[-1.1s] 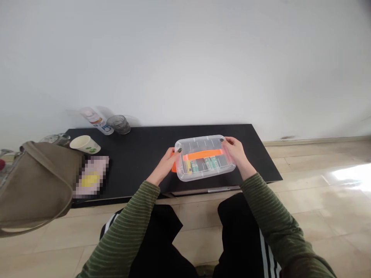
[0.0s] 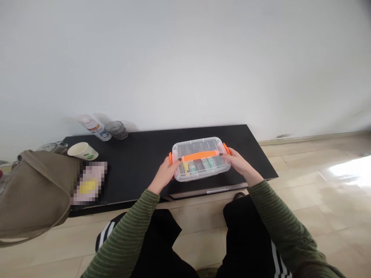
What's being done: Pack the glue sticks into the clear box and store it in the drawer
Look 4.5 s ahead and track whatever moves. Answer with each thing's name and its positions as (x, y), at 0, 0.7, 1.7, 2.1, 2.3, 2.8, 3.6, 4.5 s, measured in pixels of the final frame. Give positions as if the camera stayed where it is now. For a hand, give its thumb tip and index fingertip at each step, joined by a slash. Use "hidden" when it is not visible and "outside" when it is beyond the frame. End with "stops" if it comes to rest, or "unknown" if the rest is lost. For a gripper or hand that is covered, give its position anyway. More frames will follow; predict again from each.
clear plastic box with orange latches: (200, 162) (199, 162) (198, 168) (193, 174) (196, 180) (223, 224) (201, 210) hidden
clear lid with orange handle: (200, 157) (199, 157) (198, 161) (193, 167) (197, 173) (222, 215) (201, 205) hidden
white drawer: (216, 191) (216, 191) (217, 190) (218, 191) (219, 200) (218, 235) (219, 235) (218, 195)
yellow glue stick: (185, 167) (186, 168) (183, 174) (175, 182) (179, 187) (203, 228) hidden hidden
green and white glue stick: hidden (193, 167) (190, 174) (182, 183) (186, 189) (212, 230) hidden hidden
green and white glue stick: (206, 164) (207, 164) (205, 170) (200, 177) (203, 183) (232, 231) hidden hidden
green and white glue stick: (212, 162) (212, 163) (210, 169) (206, 174) (210, 181) (239, 232) hidden hidden
left hand: (180, 159)/(177, 162) (179, 160)/(174, 159) (177, 166)/(176, 166) (171, 173)/(170, 172) (174, 178)/(173, 175) (196, 211)/(196, 198) (187, 210)/(184, 209) (192, 217)/(193, 224)
right hand: (220, 155)/(218, 150) (221, 155)/(220, 145) (216, 191)/(219, 192) (215, 194)/(222, 195) (218, 205)/(224, 205) (223, 231)/(225, 227) (222, 240)/(224, 234) (215, 201)/(218, 202)

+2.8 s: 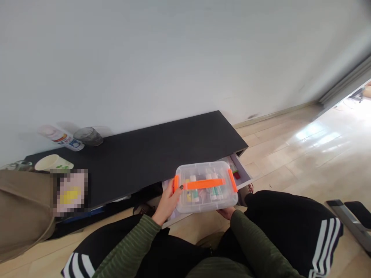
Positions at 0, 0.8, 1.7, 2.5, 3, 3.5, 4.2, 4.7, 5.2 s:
clear plastic box with orange latches: (206, 190) (191, 191) hidden hidden hidden hidden (185, 186) (189, 197) (216, 178)
clear lid with orange handle: (205, 185) (190, 187) hidden hidden hidden hidden (184, 181) (188, 193) (214, 174)
white drawer: (210, 207) (210, 208) (205, 176) (200, 170) (200, 170) (203, 172) (205, 206) (205, 206) (199, 198)
left hand: (181, 185)/(181, 178) (178, 194)/(176, 194) (182, 195)/(184, 200) (153, 203)/(163, 182) (170, 191)/(168, 174) (197, 220)/(196, 216) (204, 213)/(204, 217) (205, 217)/(208, 215) (202, 196)/(200, 201)
right hand: (213, 203)/(215, 199) (213, 210)/(214, 205) (202, 181)/(205, 182) (217, 182)/(202, 159) (206, 168)/(202, 161) (198, 172)/(203, 174) (202, 194)/(203, 199) (203, 187)/(206, 185) (230, 167)/(232, 162)

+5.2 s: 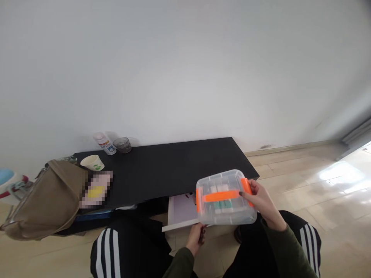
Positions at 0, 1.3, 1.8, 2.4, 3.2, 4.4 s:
clear plastic box with orange latches: (225, 201) (199, 163) (198, 163) (186, 156) (183, 154) (182, 153)
clear lid with orange handle: (224, 196) (199, 159) (199, 158) (222, 143) (224, 150) (224, 150)
white drawer: (206, 220) (210, 198) stops
green and white glue stick: hidden hidden (191, 157) (191, 157) (191, 157) (182, 156)
green and white glue stick: hidden hidden (208, 163) (208, 163) (195, 157) (184, 153)
left hand: (208, 221)/(205, 228) (180, 154)/(181, 158) (178, 155)/(179, 160) (167, 155)/(169, 158) (183, 162)/(183, 164) (185, 166)/(184, 167)
right hand: (239, 192)/(242, 188) (216, 148)/(215, 148) (212, 148)/(212, 143) (232, 150)/(229, 147) (194, 157)/(192, 155) (187, 160)/(187, 152)

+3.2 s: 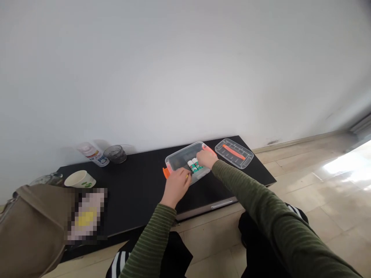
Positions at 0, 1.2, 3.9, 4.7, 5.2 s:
yellow glue stick: (199, 176) (199, 176) hidden (209, 182) (217, 182)
green and white glue stick: (192, 166) (192, 166) hidden (208, 174) (215, 174)
green and white glue stick: (197, 164) (186, 163) (213, 168) stops
green and white glue stick: (201, 162) (188, 158) (218, 164) stops
left hand: (190, 174)/(190, 175) (193, 177)/(191, 178) (198, 184)/(199, 183) (204, 175)/(203, 176) (207, 175)/(206, 177)
right hand: (201, 164)/(198, 161) (192, 167)/(192, 157) unknown

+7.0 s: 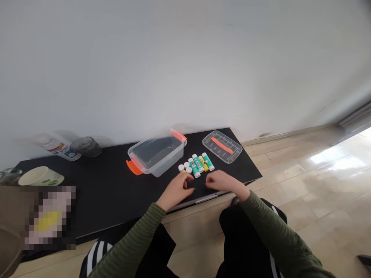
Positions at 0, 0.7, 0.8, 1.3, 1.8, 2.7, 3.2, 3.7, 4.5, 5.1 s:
yellow glue stick: (203, 164) (203, 164) (203, 164) (201, 161) (203, 155) (186, 172) (190, 168) (201, 161) stops
green and white glue stick: (208, 161) (208, 161) (208, 161) (208, 161) (208, 161) (208, 161) (208, 161) (208, 161) (209, 155) (192, 166)
yellow glue cap: (185, 175) (184, 173) (184, 173) (183, 174) (178, 168) (179, 168) (185, 165) (200, 157) stops
right hand: (209, 186)/(207, 187) (208, 154)/(210, 175) (206, 158)/(208, 171) (205, 164)/(208, 163) (206, 160)/(208, 161) (192, 177)/(192, 175) (198, 173)/(197, 172) (205, 165)/(207, 165) (212, 160)/(215, 159) (199, 172)/(196, 167)

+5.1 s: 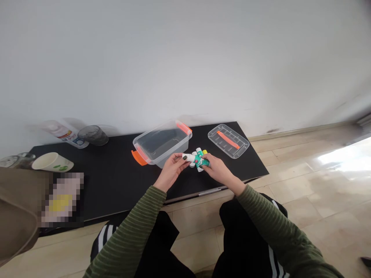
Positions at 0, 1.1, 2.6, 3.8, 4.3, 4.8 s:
green and white glue stick: (200, 160) (200, 164) (214, 153) stops
green and white glue stick: (200, 153) (200, 153) (198, 155) (198, 165) (199, 165) (221, 150)
white glue cap: (187, 158) (192, 160) (212, 148) stops
white glue cap: hidden hidden (189, 159) (188, 159) (192, 160) (217, 144)
left hand: (187, 157)/(184, 156) (192, 161)/(191, 158) (191, 170)/(193, 166) (189, 160)/(189, 157) (193, 161)/(194, 156) (188, 162)/(192, 154)
right hand: (204, 166)/(201, 161) (204, 169)/(199, 164) (201, 159)/(204, 158) (203, 169)/(201, 163) (203, 172)/(202, 170) (223, 153)/(226, 153)

